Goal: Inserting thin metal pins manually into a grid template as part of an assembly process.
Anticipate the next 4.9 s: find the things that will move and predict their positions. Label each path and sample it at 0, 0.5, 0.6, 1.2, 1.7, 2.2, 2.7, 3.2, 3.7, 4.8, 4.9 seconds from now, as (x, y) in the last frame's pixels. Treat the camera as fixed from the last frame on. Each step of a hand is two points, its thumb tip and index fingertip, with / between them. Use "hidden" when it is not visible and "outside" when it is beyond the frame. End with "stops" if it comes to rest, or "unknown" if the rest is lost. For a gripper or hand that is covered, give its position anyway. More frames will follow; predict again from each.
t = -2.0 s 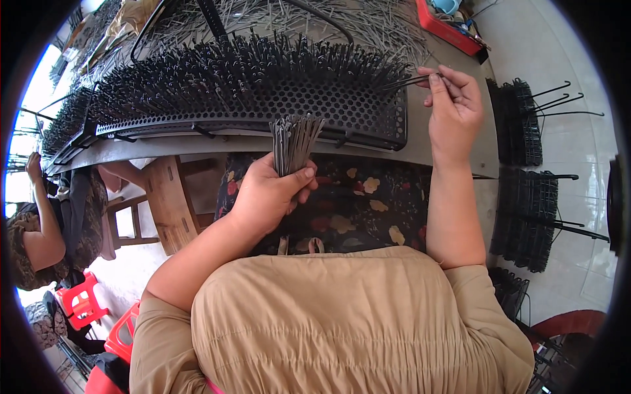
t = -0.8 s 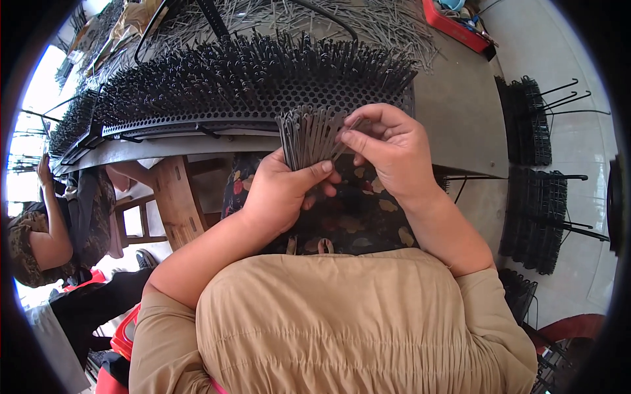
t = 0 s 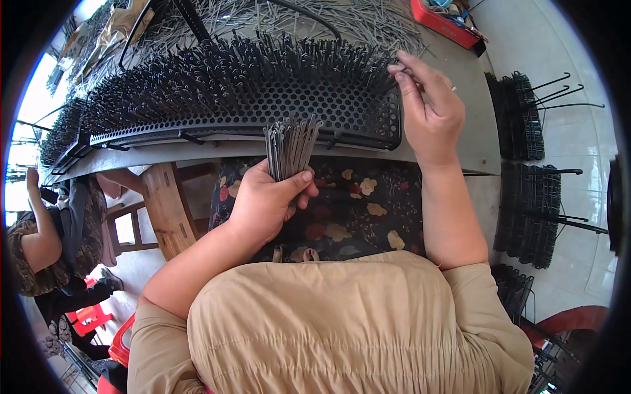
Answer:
bundle of thin metal pins: (290, 152) (294, 156) (293, 156) (291, 156) (290, 154) (288, 149) (245, 148) (243, 156) (244, 155) (249, 156) (250, 155)
thin metal pin: hidden (332, 154) (331, 153) (353, 134) (412, 86) hidden hidden hidden hidden hidden hidden
thin metal pin: hidden hidden hidden (321, 156) (321, 152) (322, 149) (290, 146) (302, 70) hidden hidden hidden
left hand: (309, 172)/(308, 173) (310, 174)/(311, 171) (309, 175)/(310, 172) (310, 175)/(310, 172) (310, 173)/(308, 172) (306, 166)/(307, 166) (272, 163)/(274, 162) (263, 171)/(263, 170) (265, 172)/(265, 171) (272, 170)/(274, 172) (274, 170)/(275, 172)
right hand: (400, 74)/(400, 61) (390, 84)/(380, 74) (390, 84)/(381, 76) (377, 113)/(376, 101) (418, 78)/(435, 68) (406, 90)/(409, 82) (307, 107)/(307, 92) (324, 55)/(323, 45) (287, 56)/(281, 46) (339, 60)/(340, 53) (344, 57)/(345, 50)

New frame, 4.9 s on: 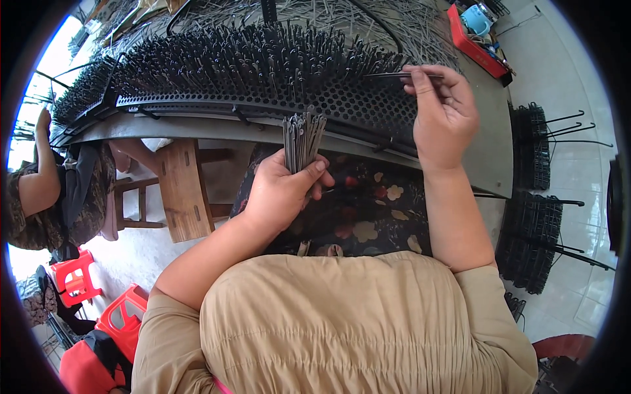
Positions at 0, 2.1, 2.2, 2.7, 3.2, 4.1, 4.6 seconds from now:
bundle of thin metal pins: (302, 144) (309, 145) (315, 147) (313, 144) (309, 144) (301, 141) (313, 144)
few thin metal pins: hidden hidden hidden hidden (347, 146) (371, 136) (421, 84)
left hand: (323, 162)/(323, 164) (329, 161)/(336, 162) (334, 166)/(342, 166) (332, 162)/(338, 153) (331, 164)/(333, 155) (323, 156)/(327, 158) (332, 163)/(331, 167)
right hand: (412, 72)/(414, 66) (386, 88)/(386, 79) (347, 136)/(346, 111) (346, 137)/(344, 123) (356, 131)/(352, 120) (400, 95)/(397, 82) (452, 81)/(457, 75)

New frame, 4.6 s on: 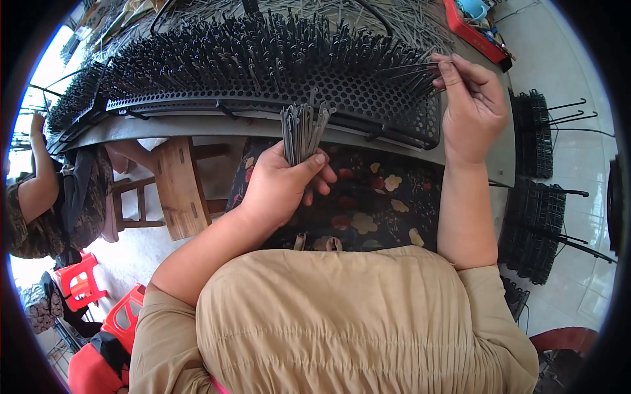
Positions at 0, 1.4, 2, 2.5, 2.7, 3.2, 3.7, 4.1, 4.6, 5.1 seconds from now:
bundle of thin metal pins: (302, 136) (300, 134) (299, 135) (301, 135) (301, 135) (301, 135) (306, 137) (318, 141) (313, 137) (311, 136)
right hand: (447, 64)/(452, 57) (390, 53)/(385, 44) (389, 59)/(390, 51) (379, 55)/(376, 45) (381, 58)/(376, 49) (404, 57)/(401, 50) (392, 62)/(390, 56) (401, 59)/(396, 52) (384, 59)/(389, 59) (375, 60)/(387, 60)

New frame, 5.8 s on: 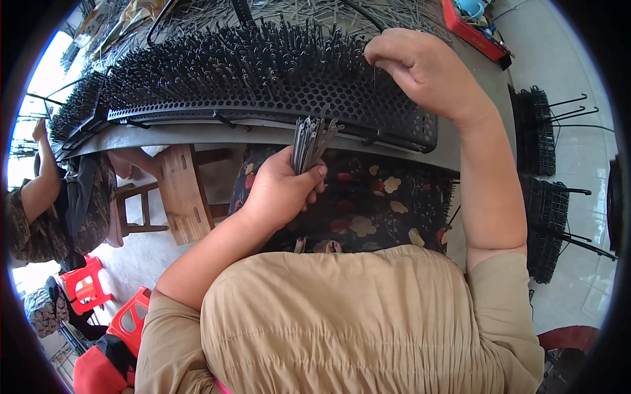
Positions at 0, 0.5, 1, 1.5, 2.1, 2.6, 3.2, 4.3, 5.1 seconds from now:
bundle of thin metal pins: (311, 146) (311, 148) (311, 147) (322, 146) (349, 172) (342, 143) (323, 140) stops
thin metal pin: hidden hidden hidden hidden (378, 165) (400, 103) hidden hidden hidden
left hand: (323, 167)/(321, 169) (323, 170)/(320, 169) (324, 167)/(321, 168) (332, 163)/(331, 168) (355, 193)/(362, 200) (354, 175)/(357, 177) (338, 161)/(339, 158) (341, 161)/(342, 158) (340, 157)/(338, 153)
right hand: (384, 62)/(378, 55) (378, 57)/(368, 56) (377, 60)/(373, 58) (405, 68)/(398, 59) (391, 149)/(377, 136) (427, 90)/(428, 75) (402, 83)/(397, 75) (426, 75)/(435, 69) (422, 70)/(426, 66)

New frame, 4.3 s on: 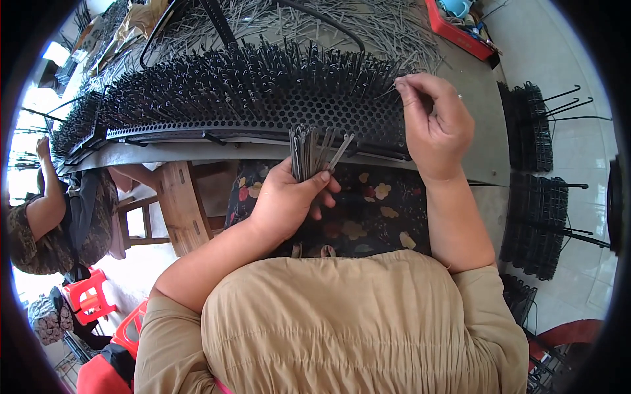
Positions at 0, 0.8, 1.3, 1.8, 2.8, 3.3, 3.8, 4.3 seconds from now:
bundle of thin metal pins: (309, 155) (304, 153) (316, 141) (323, 152) (314, 154) (327, 160) (329, 155) (328, 153)
thin metal pin: (340, 152) (339, 150) (371, 120) hidden hidden hidden hidden hidden
left hand: (325, 174)/(327, 170) (324, 170)/(323, 166) (338, 158)/(339, 154) (341, 172)/(339, 169) (339, 175)/(344, 173) (345, 177)/(347, 180) (347, 173)/(347, 177) (345, 173)/(348, 175)
right hand: (402, 84)/(410, 77) (398, 80)/(400, 76) (369, 127)/(372, 114) (399, 87)/(394, 78) (384, 118)/(384, 107) (425, 91)/(448, 85) (422, 90)/(430, 85) (376, 139)/(380, 132)

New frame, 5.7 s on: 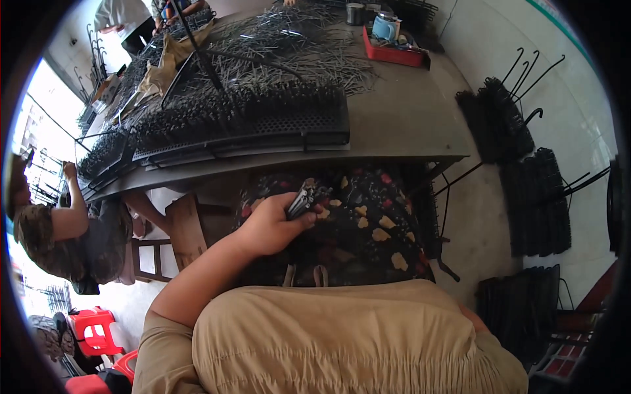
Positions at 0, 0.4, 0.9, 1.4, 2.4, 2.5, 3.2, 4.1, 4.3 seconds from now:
bundle of thin metal pins: (305, 200) (313, 163) (304, 78) (284, 67) (248, 108) (245, 105) (251, 130) (290, 156) (288, 157)
thin metal pin: hidden hidden hidden hidden hidden hidden hidden (356, 96) (343, 93)
left hand: (311, 216)/(316, 210) (321, 170)/(337, 165) (332, 89)/(331, 89) (318, 78)/(313, 75) (258, 117)/(270, 122) (256, 112)/(268, 116) (276, 126)/(278, 116) (302, 170)/(307, 170) (301, 168)/(306, 167)

